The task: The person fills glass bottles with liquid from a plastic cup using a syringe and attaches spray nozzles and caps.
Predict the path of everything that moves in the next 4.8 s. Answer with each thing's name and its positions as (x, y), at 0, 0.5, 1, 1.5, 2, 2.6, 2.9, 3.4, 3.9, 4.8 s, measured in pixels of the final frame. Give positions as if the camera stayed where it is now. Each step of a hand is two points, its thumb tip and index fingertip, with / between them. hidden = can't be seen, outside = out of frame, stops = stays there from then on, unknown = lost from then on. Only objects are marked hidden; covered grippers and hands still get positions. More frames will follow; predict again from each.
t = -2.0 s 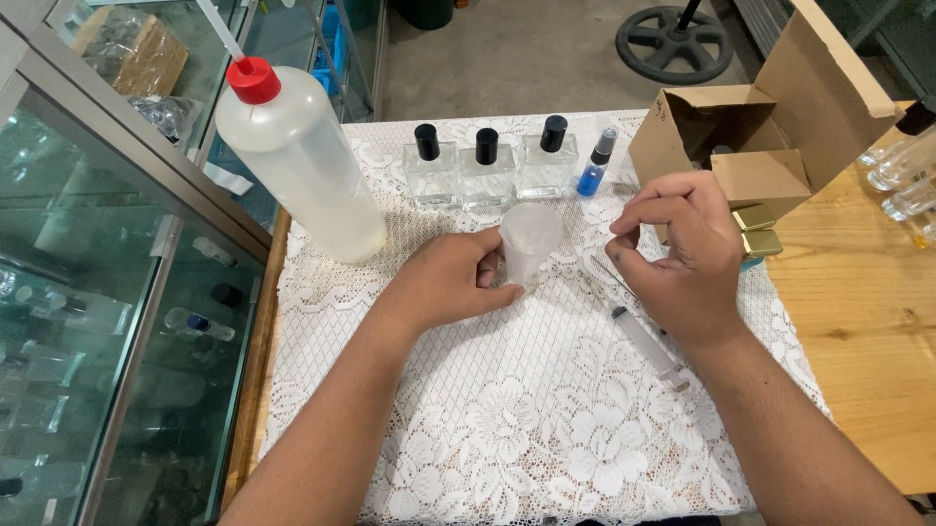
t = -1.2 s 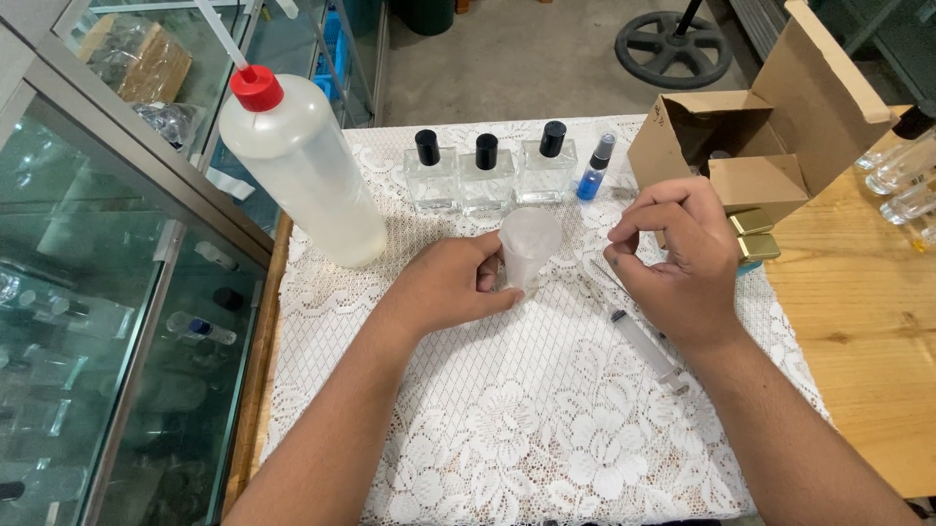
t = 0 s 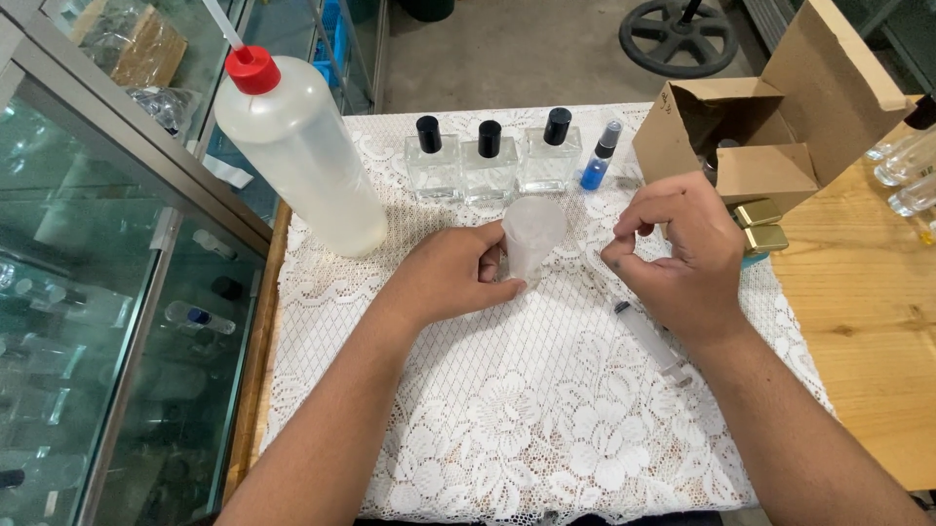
translucent plastic measuring cup: (532, 237) (532, 236) (533, 235) (534, 235) (534, 241) (534, 241) (534, 241) (534, 229) (556, 197) (570, 196)
square clear glass bottle: (434, 168) (434, 168) (434, 168) (434, 168) (434, 168) (434, 168) (434, 168) (432, 175) (437, 182) (529, 278)
black cylindrical bottle cap: (429, 133) (429, 133) (429, 133) (429, 133) (429, 133) (429, 133) (429, 133) (428, 147) (431, 157) (520, 254)
left hand: (510, 290)/(507, 272) (510, 290)/(508, 272) (512, 290)/(507, 272) (519, 291)/(509, 269) (487, 264)/(508, 255) (448, 187)/(420, 107) (454, 189)/(416, 121) (445, 180)/(401, 121) (448, 184)/(427, 148) (542, 291)/(534, 238)
right hand: (630, 221)/(623, 229) (633, 223)/(624, 230) (628, 226)/(621, 234) (619, 220)/(620, 231) (616, 217)/(615, 232) (602, 220)/(619, 231) (593, 246)/(594, 246) (570, 296)/(517, 272) (566, 274)/(528, 225) (551, 322)/(565, 235)

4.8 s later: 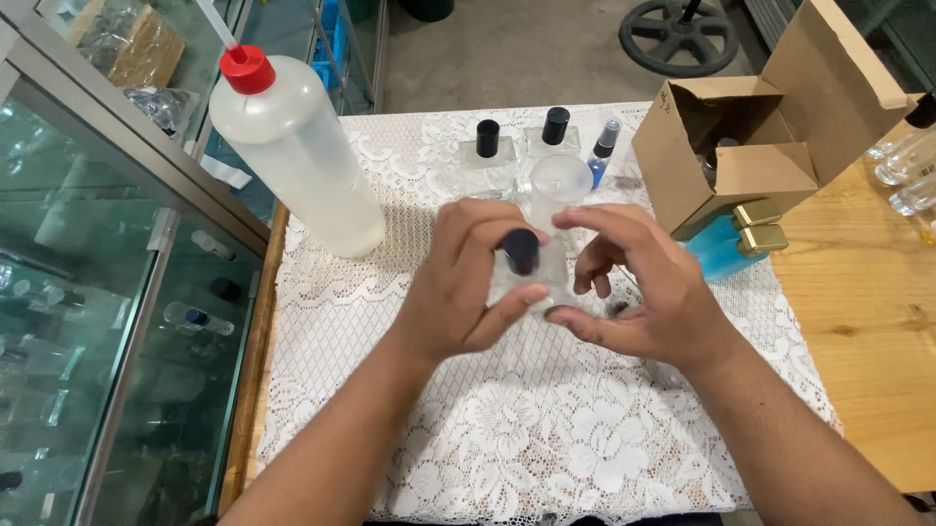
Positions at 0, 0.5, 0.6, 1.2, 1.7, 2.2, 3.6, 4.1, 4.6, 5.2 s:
square clear glass bottle: (529, 273) (565, 276) (563, 274) (563, 275) (548, 278) (573, 258) (513, 243) (556, 277) stops
black cylindrical bottle cap: (521, 250) (552, 260) (555, 254) (562, 257) (487, 229) hidden (467, 223) hidden hidden hidden
plastic syringe with long needle: (658, 367) (658, 367) (658, 367) hidden hidden hidden (693, 346) outside (798, 79) (741, 60)
left hand: (543, 286)/(535, 234) (555, 266)/(581, 241) (556, 273)/(578, 214) (571, 287)/(589, 230) (506, 235)/(494, 213) (502, 218)/(529, 226) (521, 240)/(500, 209) (563, 282)/(538, 243) (576, 289)/(548, 244) (570, 293)/(541, 248)
right hand: (552, 317)/(566, 231) (550, 321)/(559, 261) (555, 321)/(566, 254) (557, 318)/(572, 256) (556, 305)/(558, 254) (572, 281)/(590, 226) (674, 398)/(662, 336) outside outside/(902, 66) outside/(750, 47)

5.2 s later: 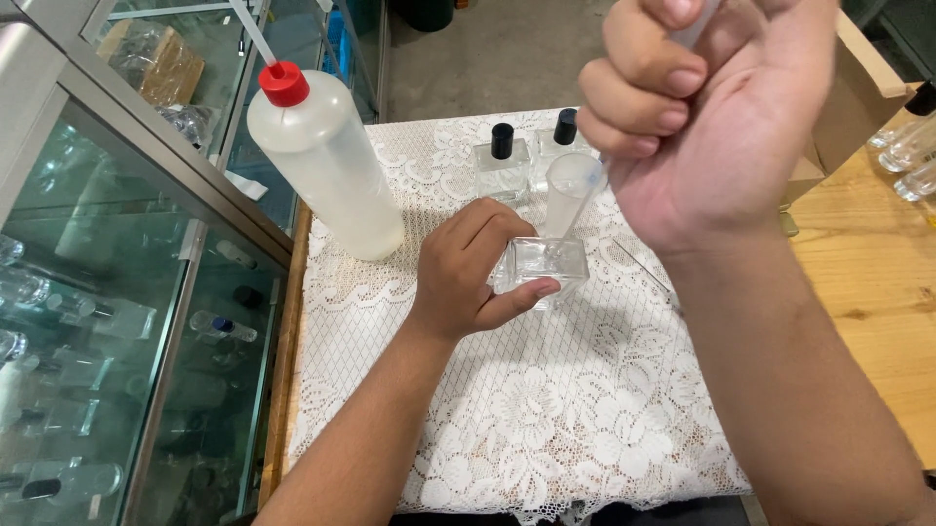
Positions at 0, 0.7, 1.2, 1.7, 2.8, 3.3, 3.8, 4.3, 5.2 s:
square clear glass bottle: (544, 267) (532, 256) (504, 231) (513, 237) (515, 233) (520, 234) (518, 235) (518, 235) (531, 246)
plastic syringe with long needle: (676, 51) (655, 72) (678, 107) hidden (683, 95) (639, 89) (643, 89) (656, 94) (735, 117)
left hand: (555, 280)/(528, 239) (543, 268)/(518, 232) (521, 223)/(494, 207) (532, 230)/(502, 212) (528, 228)/(503, 207) (537, 231)/(509, 211) (536, 231)/(506, 209) (535, 231)/(506, 208) (552, 251)/(519, 221)
right hand: outside/(693, 39) outside/(666, 109) (808, 4)/(792, 63) outside/(729, 62) outside/(775, 46) (680, 28)/(634, 85) (690, 27)/(643, 105) (727, 30)/(663, 117) (863, 9)/(868, 81)

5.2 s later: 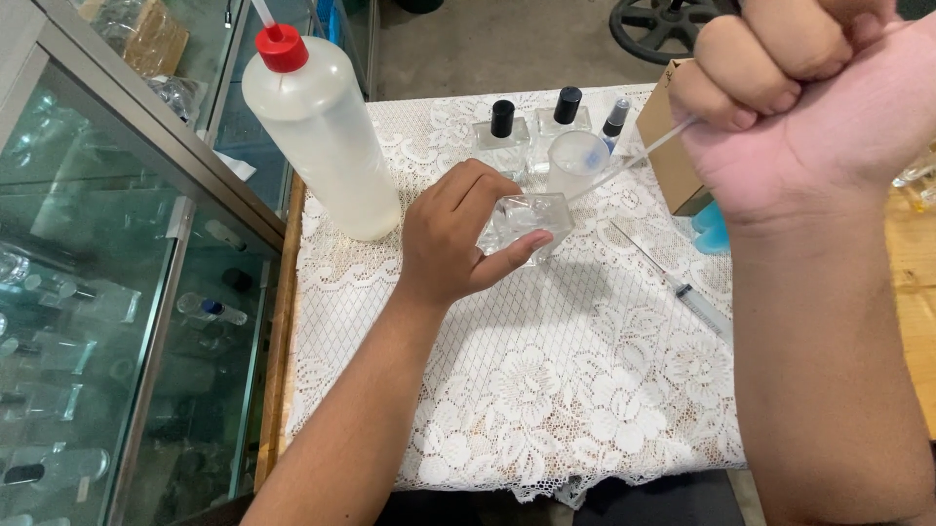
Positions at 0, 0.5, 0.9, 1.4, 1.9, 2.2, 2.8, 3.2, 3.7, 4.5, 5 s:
square clear glass bottle: (528, 225) (528, 227) (535, 233) (532, 229) (527, 234) (530, 232) (534, 250) (511, 274) (517, 270) (521, 269) (535, 258)
black cylindrical bottle cap: hidden hidden hidden hidden hidden hidden hidden (408, 173) (457, 191) (478, 194) (535, 241)
plastic syringe with long needle: (746, 80) (752, 88) (761, 84) (896, 239) (672, 344) (655, 330) (584, 289) stops
left hand: (549, 230)/(516, 200) (548, 234)/(515, 204) (556, 239)/(520, 209) (551, 233)/(520, 204) (543, 233)/(515, 206) (545, 233)/(517, 207) (554, 257)/(529, 224) (414, 189)/(422, 166) (472, 202)/(459, 170) (500, 209)/(493, 176) (554, 245)/(559, 225)
right hand: outside/(867, 56) outside/(793, 83) outside/(784, 89) outside/(893, 211) (711, 372)/(644, 353) (664, 370)/(628, 324) (548, 283)/(547, 237) (532, 300)/(528, 256) (531, 307)/(537, 260) (530, 303)/(540, 267) (546, 286)/(546, 241)

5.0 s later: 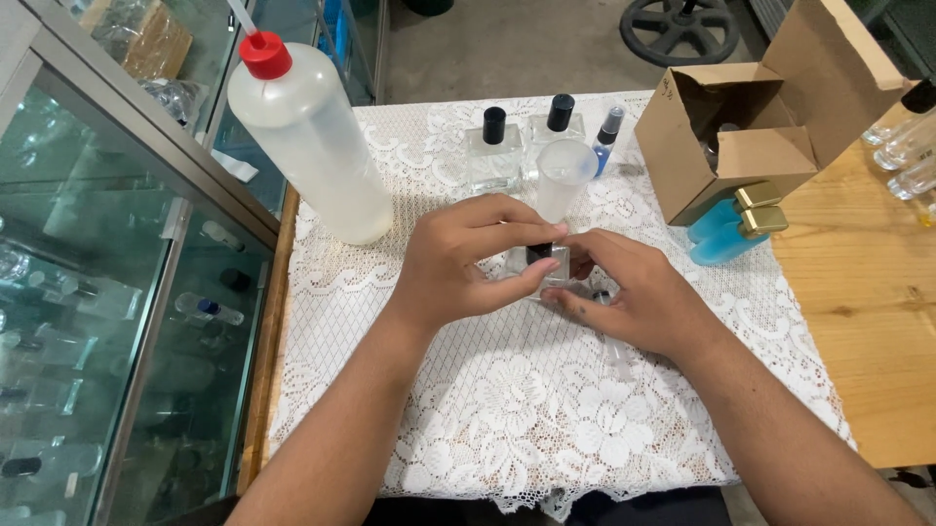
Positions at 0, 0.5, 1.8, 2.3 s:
left hand: (558, 258)/(563, 237) (559, 256)/(567, 238) (547, 264)/(557, 236) (549, 292)/(554, 242)

